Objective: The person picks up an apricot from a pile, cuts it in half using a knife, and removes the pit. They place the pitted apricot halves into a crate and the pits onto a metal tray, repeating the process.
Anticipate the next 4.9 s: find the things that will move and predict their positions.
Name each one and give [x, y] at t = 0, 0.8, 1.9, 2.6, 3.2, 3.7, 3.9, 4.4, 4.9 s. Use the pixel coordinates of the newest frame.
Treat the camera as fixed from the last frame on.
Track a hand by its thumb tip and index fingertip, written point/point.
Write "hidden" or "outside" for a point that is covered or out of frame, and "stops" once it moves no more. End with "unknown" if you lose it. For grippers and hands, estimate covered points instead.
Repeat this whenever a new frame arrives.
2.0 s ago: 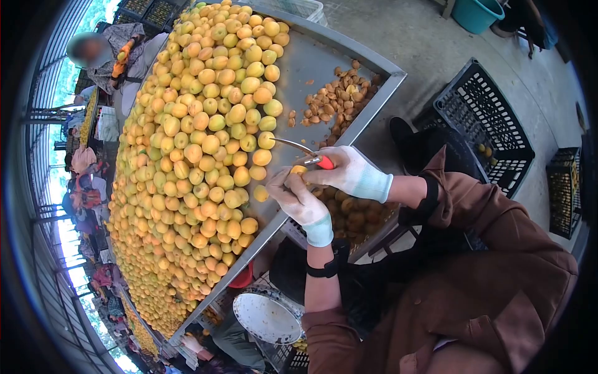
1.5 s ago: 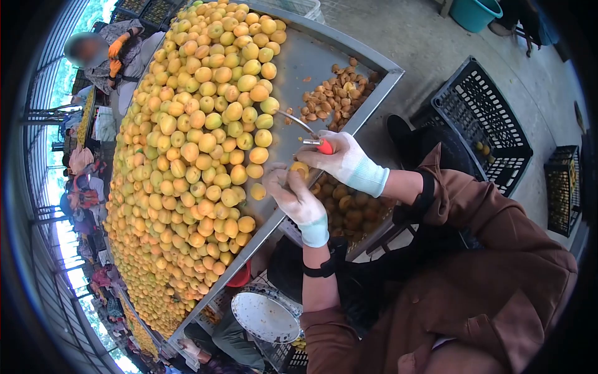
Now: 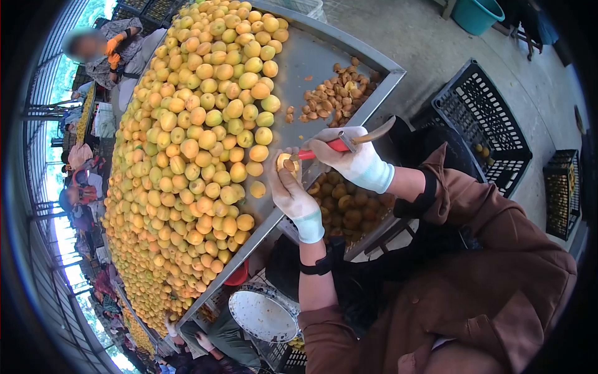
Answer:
red-handled curved knife: [344, 142] [341, 135] [346, 116] [318, 130] [324, 122] [325, 121] [320, 130] [336, 102] [319, 116]
yellow-orange apricot: [286, 164] [288, 165] [274, 152] [294, 146] [281, 155] [277, 159] [277, 161] [334, 191] hidden
left hand: [280, 168]/[277, 152] [278, 163]/[284, 153] [284, 152]/[267, 139] [299, 156]/[276, 131] [292, 156]/[271, 138] [286, 155]/[278, 147] [288, 150]/[280, 148] [319, 189]/[311, 167] [257, 154]/[245, 149]
right hand: [318, 155]/[312, 151] [317, 147]/[311, 145] [320, 115]/[315, 116] [305, 155]/[306, 151] [312, 139]/[315, 139] [312, 138]/[317, 138] [310, 146]/[317, 140] [320, 112]/[323, 119] [322, 131]/[328, 122]

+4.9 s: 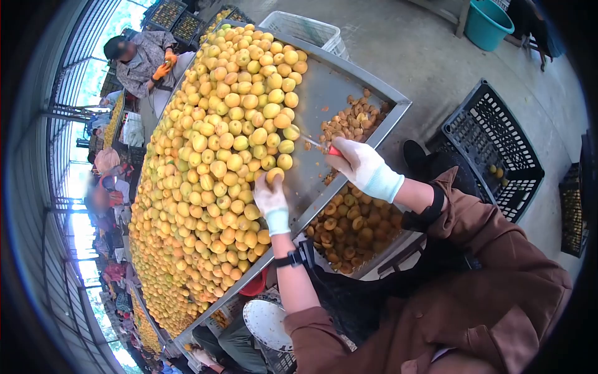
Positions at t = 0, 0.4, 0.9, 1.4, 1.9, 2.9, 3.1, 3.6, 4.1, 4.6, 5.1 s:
red-handled curved knife: [328, 149] [323, 171] [318, 179] [314, 172] [315, 175] [317, 156] [319, 178] [320, 181] [316, 189] [320, 187] [317, 194]
yellow-orange apricot: [275, 176] [280, 179] [285, 184] [303, 185] [306, 184] [296, 180] [282, 183] [279, 182] [288, 186] [282, 186] [292, 186]
left hand: [278, 177]/[267, 173] [269, 190]/[276, 171] [269, 192]/[281, 175] [283, 185]/[302, 173] [289, 186]/[303, 173] [282, 187]/[295, 169] [272, 190]/[281, 175] [275, 188]/[274, 174] [279, 189]/[288, 175] [280, 190]/[272, 181] [275, 193]/[298, 176]
right hand: [330, 162]/[336, 154] [324, 183]/[330, 174] [320, 186]/[323, 181] [318, 177]/[318, 174] [317, 185]/[320, 178] [316, 156]/[322, 172] [320, 187]/[324, 176] [321, 191]/[327, 180] [317, 198]/[328, 189] [319, 197]/[332, 188] [316, 202]/[327, 190]

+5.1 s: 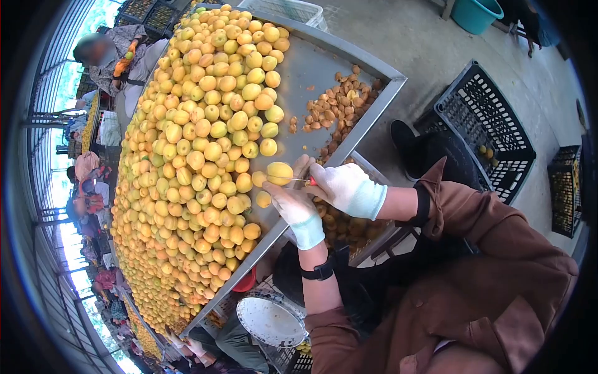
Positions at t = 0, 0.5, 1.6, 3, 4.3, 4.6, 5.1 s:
red-handled curved knife: [308, 180] [304, 176] [306, 171] [304, 175] [312, 150] [316, 139] [305, 157]
yellow-orange apricot: [279, 174] [278, 174] [286, 172] [284, 173] [283, 178] [298, 158] [289, 176]
left hand: [261, 183]/[285, 162] [263, 182]/[270, 164] [269, 176]/[288, 165] [271, 183]/[288, 158] [268, 181]/[281, 169] [280, 185]/[297, 171] [283, 179]/[289, 167]
right hand: [308, 190]/[320, 176] [303, 187]/[317, 175] [305, 182]/[318, 173] [307, 184]/[316, 169] [305, 177]/[304, 161] [305, 156]/[309, 166] [297, 170]/[299, 169]

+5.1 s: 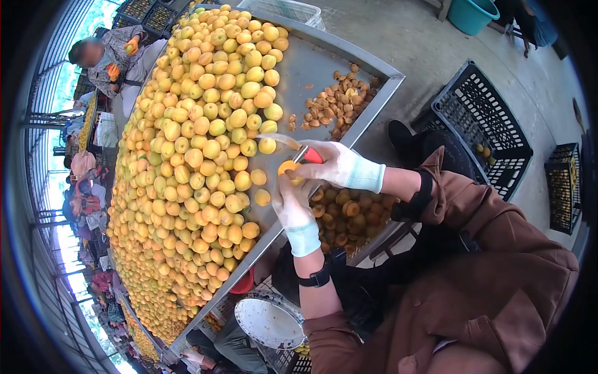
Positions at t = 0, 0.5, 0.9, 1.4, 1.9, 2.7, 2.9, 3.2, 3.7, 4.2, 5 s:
red-handled curved knife: [306, 152] [328, 126] [336, 142] [337, 156] [334, 162] [338, 129] [336, 147] [332, 133] [344, 111] [345, 87] [345, 102]
yellow-orange apricot: [290, 172] [287, 171] [285, 170] [280, 170] [281, 170] [288, 170] [290, 171] [288, 171] [287, 155] [350, 190] hidden
yellow-orange apricot: [262, 197] [262, 197] [262, 197] [262, 197] [262, 197] [262, 197] [262, 197] [262, 197] [262, 197] [262, 197] [283, 162]
left hand: [283, 175]/[289, 163] [272, 177]/[281, 161] [269, 176]/[276, 160] [268, 178]/[272, 159] [269, 178]/[273, 160] [276, 172]/[287, 164] [277, 170]/[289, 166] [272, 170]/[288, 166] [290, 152]/[285, 146] [316, 195]/[300, 181] [265, 160]/[279, 150]
right hand: [298, 165]/[299, 164] [321, 121]/[318, 146] [314, 154]/[314, 146] [319, 166]/[312, 155] [317, 169]/[310, 160] [319, 137]/[317, 139] [316, 155]/[311, 154] [314, 142]/[312, 143] [324, 113]/[324, 116] [341, 98]/[339, 97] [330, 109]/[329, 126]

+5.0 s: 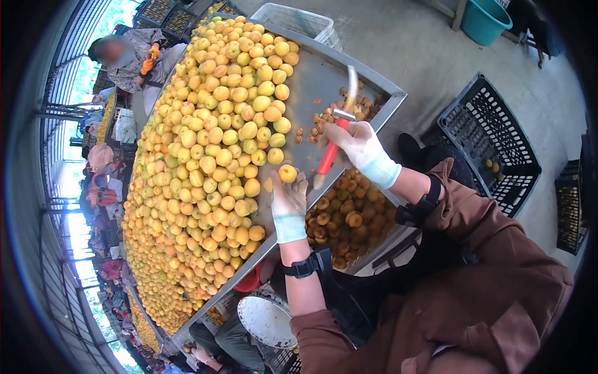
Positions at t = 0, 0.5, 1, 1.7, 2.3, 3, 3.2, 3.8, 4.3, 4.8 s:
red-handled curved knife: [341, 123] [313, 138] [302, 161] [305, 164] [306, 170] [309, 168] [309, 173] [308, 180] stops
yellow-orange apricot: [287, 174] [281, 173] [295, 175] [294, 176] [294, 173] [271, 178] [272, 178] [278, 178] [284, 177] [285, 176]
left hand: [270, 172]/[285, 163] [266, 179]/[278, 164] [282, 177]/[290, 164] [296, 176]/[286, 165] [294, 174]/[286, 163] [257, 185]/[269, 167] [258, 185]/[267, 167] [262, 184]/[276, 170] [269, 184]/[288, 169] [273, 181]/[285, 168]
right hand: [326, 131]/[326, 145] [307, 152]/[310, 147] [305, 167]/[306, 165] [307, 164]/[315, 171] [309, 162]/[318, 183] [305, 181]/[317, 171] [305, 185]/[317, 173] [306, 189]/[320, 178] [304, 188]/[317, 178] [302, 189]/[317, 183]

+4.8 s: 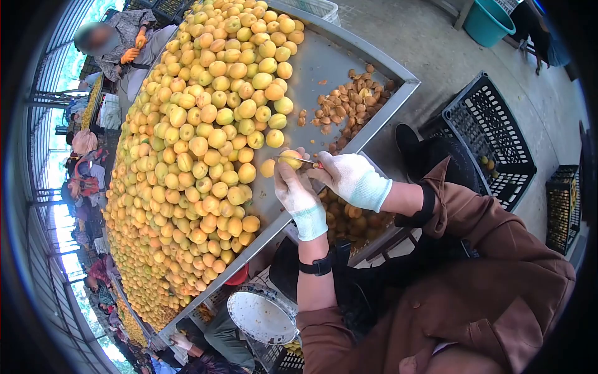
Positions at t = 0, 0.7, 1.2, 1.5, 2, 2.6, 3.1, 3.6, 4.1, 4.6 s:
red-handled curved knife: [314, 164] [316, 161] [315, 169] [318, 169] [331, 133] [341, 121] [360, 121] [363, 129] [360, 142] [356, 131]
yellow-orange apricot: [291, 160] [296, 158] [298, 163] [298, 165] [298, 161] [291, 171] [285, 168] [299, 165] [304, 165] [304, 168]
left hand: [278, 165]/[290, 151] [290, 161]/[294, 150] [281, 169]/[304, 157] [288, 163]/[307, 159] [297, 162]/[298, 157] [279, 173]/[297, 156] [266, 171]/[286, 155] [278, 164]/[295, 153] [293, 163]/[303, 154] [289, 164]/[304, 160]
right hand: [311, 175]/[326, 168] [315, 174]/[320, 162] [313, 177]/[327, 164] [314, 180]/[329, 170] [325, 150]/[328, 143] [331, 132]/[328, 140] [344, 126]/[336, 136] [337, 136]/[335, 135] [337, 151]/[334, 144] [338, 148]/[329, 138]

